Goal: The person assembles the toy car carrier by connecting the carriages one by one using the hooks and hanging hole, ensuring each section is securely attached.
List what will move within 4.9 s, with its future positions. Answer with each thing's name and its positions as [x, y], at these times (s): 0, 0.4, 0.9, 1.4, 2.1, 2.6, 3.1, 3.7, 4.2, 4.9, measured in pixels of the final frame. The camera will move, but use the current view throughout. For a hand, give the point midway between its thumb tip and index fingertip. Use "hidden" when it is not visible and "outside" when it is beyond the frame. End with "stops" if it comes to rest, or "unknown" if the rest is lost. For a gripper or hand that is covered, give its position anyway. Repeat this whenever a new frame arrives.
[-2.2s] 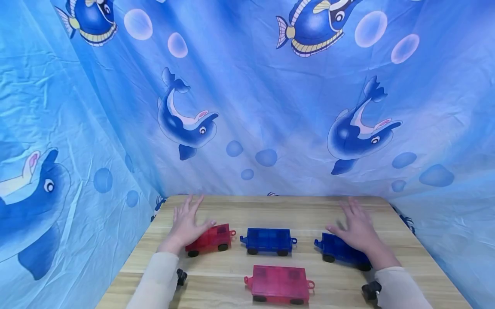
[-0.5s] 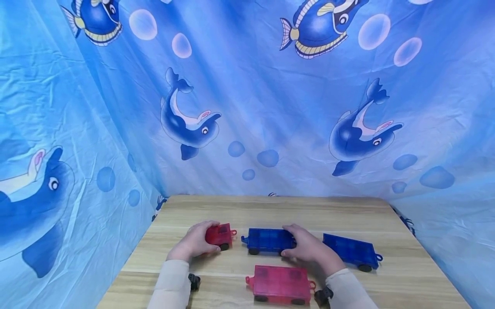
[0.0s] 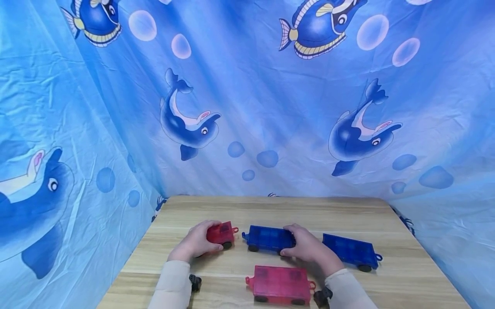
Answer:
red toy carriage: [214, 236] [218, 235] [223, 235] [224, 235] [225, 237] [225, 237] [220, 238] [213, 240] [201, 242] [192, 244]
blue toy carriage: [270, 239] [272, 237] [272, 238] [273, 237] [273, 238] [273, 238] [269, 239] [261, 239] [248, 239] [240, 239]
left hand: [216, 237] [221, 236] [225, 236] [225, 236] [226, 239] [225, 239] [222, 241] [214, 242] [202, 245] [192, 246]
right hand: [278, 241] [280, 241] [280, 242] [280, 242] [280, 241] [280, 242] [281, 239] [281, 247] [283, 261] [278, 284]

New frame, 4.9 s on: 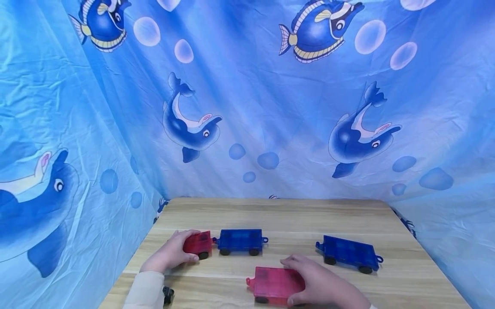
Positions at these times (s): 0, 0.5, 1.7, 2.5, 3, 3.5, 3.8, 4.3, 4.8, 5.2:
red toy carriage: [193, 245] [194, 244] [184, 246] stops
red toy carriage: [280, 284] [281, 284] [285, 275] [291, 261] [297, 254] [297, 248] [295, 246] [291, 243] [287, 241] [287, 241]
left hand: [193, 247] [194, 245] [226, 231] [245, 235] [247, 241] [243, 240] stops
right hand: [279, 285] [279, 288] [280, 278] [287, 265] [293, 256] [293, 250] [291, 247] [287, 245] [284, 243] [283, 243]

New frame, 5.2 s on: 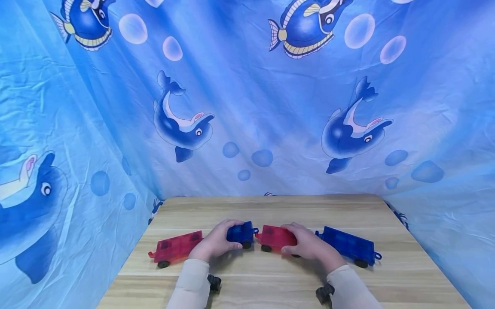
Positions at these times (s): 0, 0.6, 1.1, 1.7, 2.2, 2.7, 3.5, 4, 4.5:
red toy carriage: [179, 247] [179, 247] [179, 247] [177, 248] [176, 247] [173, 248] [168, 250] stops
blue toy carriage: [236, 234] [237, 236] [237, 236] [236, 239] [235, 239] [232, 240] [229, 239] stops
left hand: [239, 236] [240, 238] [239, 238] [238, 241] [237, 241] [233, 241] [230, 242] stops
right hand: [277, 240] [277, 240] [277, 241] [277, 241] [277, 242] [277, 241] [307, 237] [333, 241] [339, 246]

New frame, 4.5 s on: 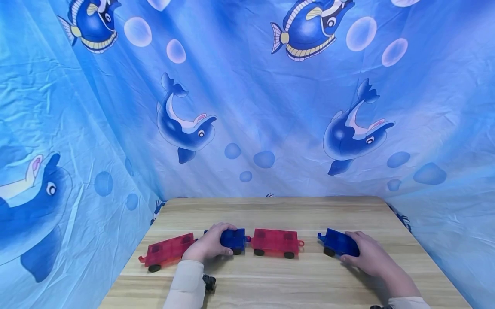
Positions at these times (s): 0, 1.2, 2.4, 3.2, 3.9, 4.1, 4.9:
blue toy carriage: [346, 245] [342, 246] [339, 246] [339, 247] [337, 248] stops
left hand: [230, 243] [234, 240] [273, 244] [276, 247] stops
right hand: [341, 247] [335, 248] [332, 248] [332, 248] [330, 251] [329, 251] [327, 253]

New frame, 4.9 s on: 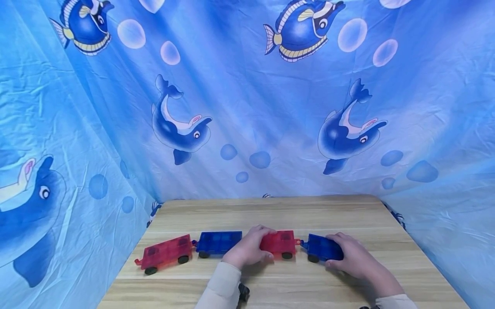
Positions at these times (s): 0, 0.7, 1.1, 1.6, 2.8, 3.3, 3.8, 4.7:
left hand: [272, 247] [275, 246] [276, 247] [275, 247] [272, 249] [271, 250] [246, 245] [220, 247]

